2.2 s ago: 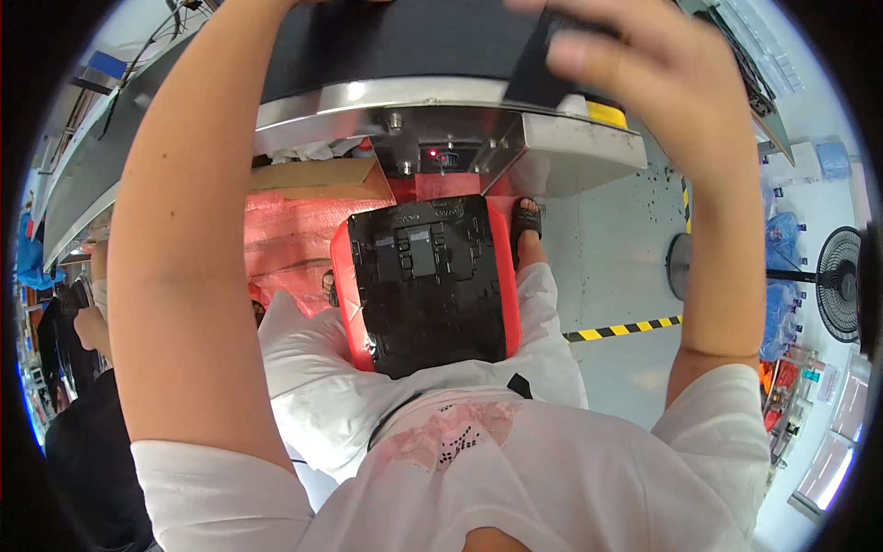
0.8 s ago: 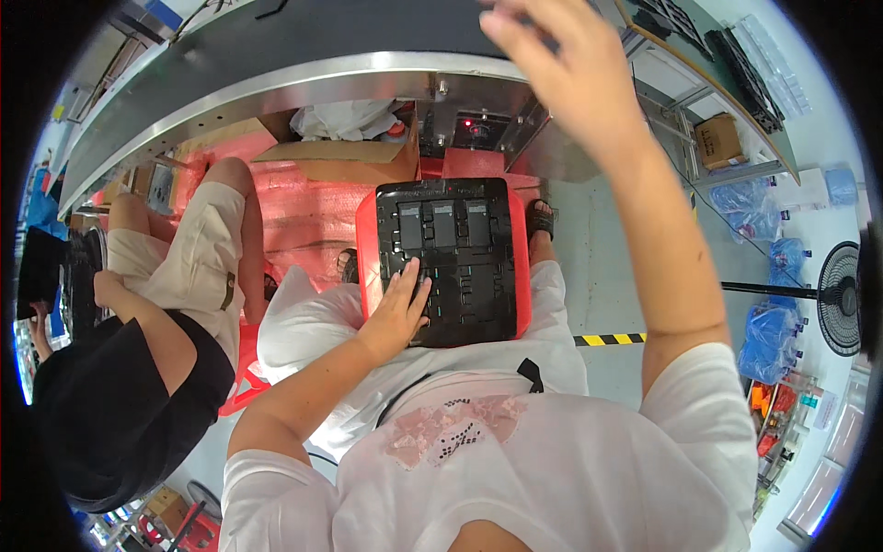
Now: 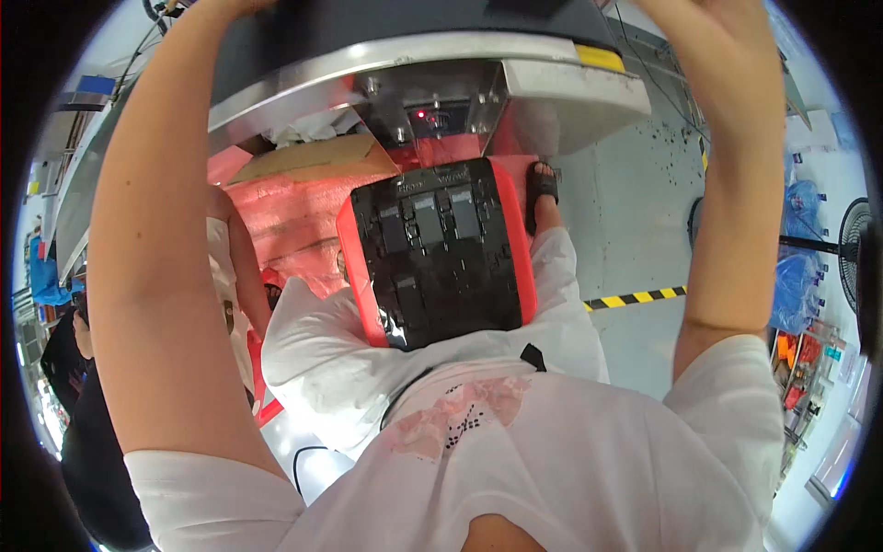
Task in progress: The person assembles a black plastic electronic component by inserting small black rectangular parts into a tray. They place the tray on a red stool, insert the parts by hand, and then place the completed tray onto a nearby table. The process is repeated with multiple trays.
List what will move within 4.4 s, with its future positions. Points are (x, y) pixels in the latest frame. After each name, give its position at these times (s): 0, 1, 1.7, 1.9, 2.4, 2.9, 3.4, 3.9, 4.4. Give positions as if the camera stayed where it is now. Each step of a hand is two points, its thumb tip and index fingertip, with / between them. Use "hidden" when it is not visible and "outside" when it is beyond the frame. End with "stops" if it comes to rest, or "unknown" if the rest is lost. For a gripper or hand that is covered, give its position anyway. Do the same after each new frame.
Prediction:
glossy black plastic tray: hidden hidden (84, 223) (84, 223) (139, 168) (401, 327) (444, 264) (433, 255) (441, 250)
left hand: outside (461, 308)/(450, 263) (322, 245)/(286, 226) (142, 253)/(170, 223) (164, 241)/(159, 225) (305, 329)/(318, 315) (404, 311)/(379, 297) (390, 313)/(373, 296) (392, 313)/(369, 302)
right hand: outside (499, 313)/(484, 289) (507, 302)/(523, 261) (509, 301)/(524, 259) (508, 302)/(523, 259) (503, 299)/(519, 258) (511, 261)/(520, 258) (489, 277)/(518, 285) (503, 279)/(533, 304)

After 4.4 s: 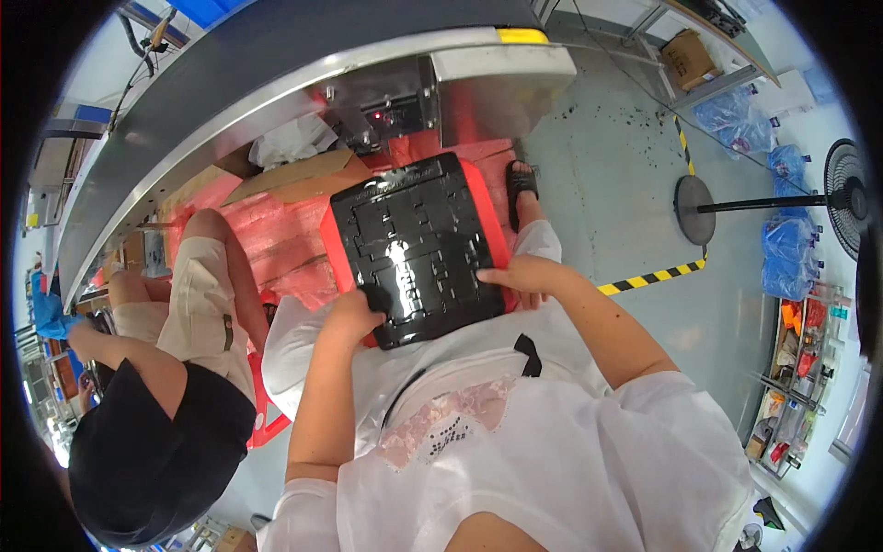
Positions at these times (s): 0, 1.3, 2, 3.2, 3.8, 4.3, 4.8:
stack of small black rectangular parts: hidden (637, 101) (376, 226) (438, 202) (411, 245) (412, 286) (452, 280)
left hand: (381, 318)/(359, 310) (331, 254)/(335, 263) (329, 244)/(337, 250) (329, 243)/(337, 250) (327, 244)/(335, 252) (328, 242)/(336, 250) (365, 262)/(333, 237)
right hand: (483, 271)/(517, 294) (615, 108)/(637, 84) (400, 243)/(363, 197) (459, 221)/(428, 171) (436, 266)/(400, 214) (425, 308)/(399, 260) (465, 296)/(447, 257)

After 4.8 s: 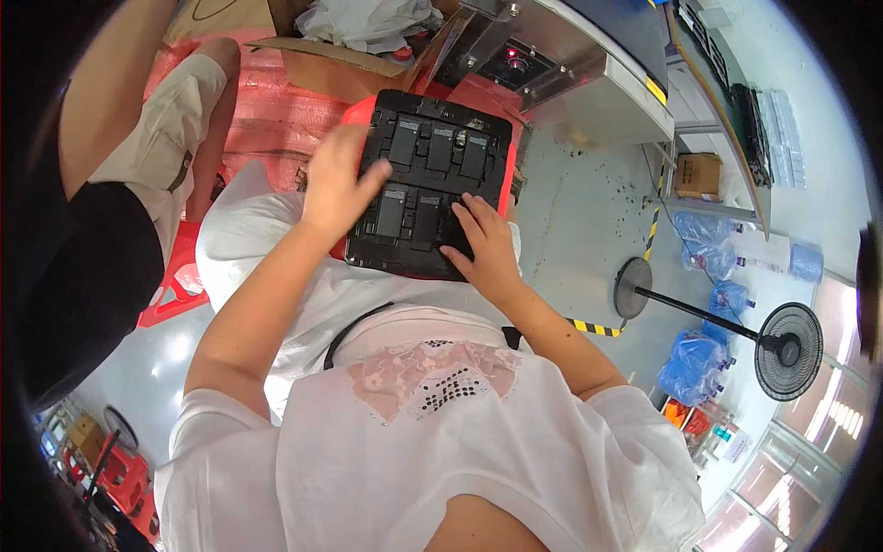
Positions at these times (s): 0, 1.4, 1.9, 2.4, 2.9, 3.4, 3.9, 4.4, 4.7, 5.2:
black tray with white label: hidden hidden (717, 53) (717, 44) (702, 60) (699, 138) (562, 256) (529, 260) (450, 204) (427, 188)
left hand: (379, 166)/(366, 125) (439, 257)/(447, 239) (346, 198)/(338, 187) (281, 181)/(282, 191) (274, 193)/(275, 202) (287, 171)/(285, 184) (332, 178)/(320, 174) (355, 202)/(346, 183) (347, 181)/(351, 190) (358, 208)/(349, 190)
right hand: (450, 250)/(459, 205) (474, 247)/(495, 224) (494, 245)/(497, 228) (716, 62)/(719, 65) (718, 90)/(727, 111) (703, 178)/(704, 171) (592, 298)/(587, 277) (564, 302)/(560, 278) (512, 230)/(504, 210) (476, 200)/(496, 206)

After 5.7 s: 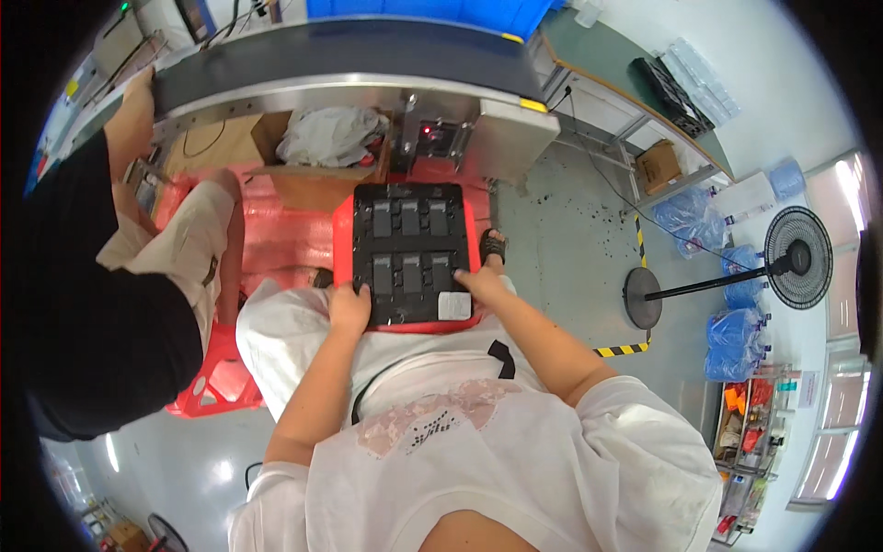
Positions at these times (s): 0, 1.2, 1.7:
black tray with white label: (411, 254) (464, 274) (535, 282)
left hand: (366, 288)/(354, 288) (430, 294)/(439, 298) (519, 315)/(510, 298)
right hand: (453, 274)/(466, 285) (553, 299)/(516, 307) (547, 321)/(542, 308)

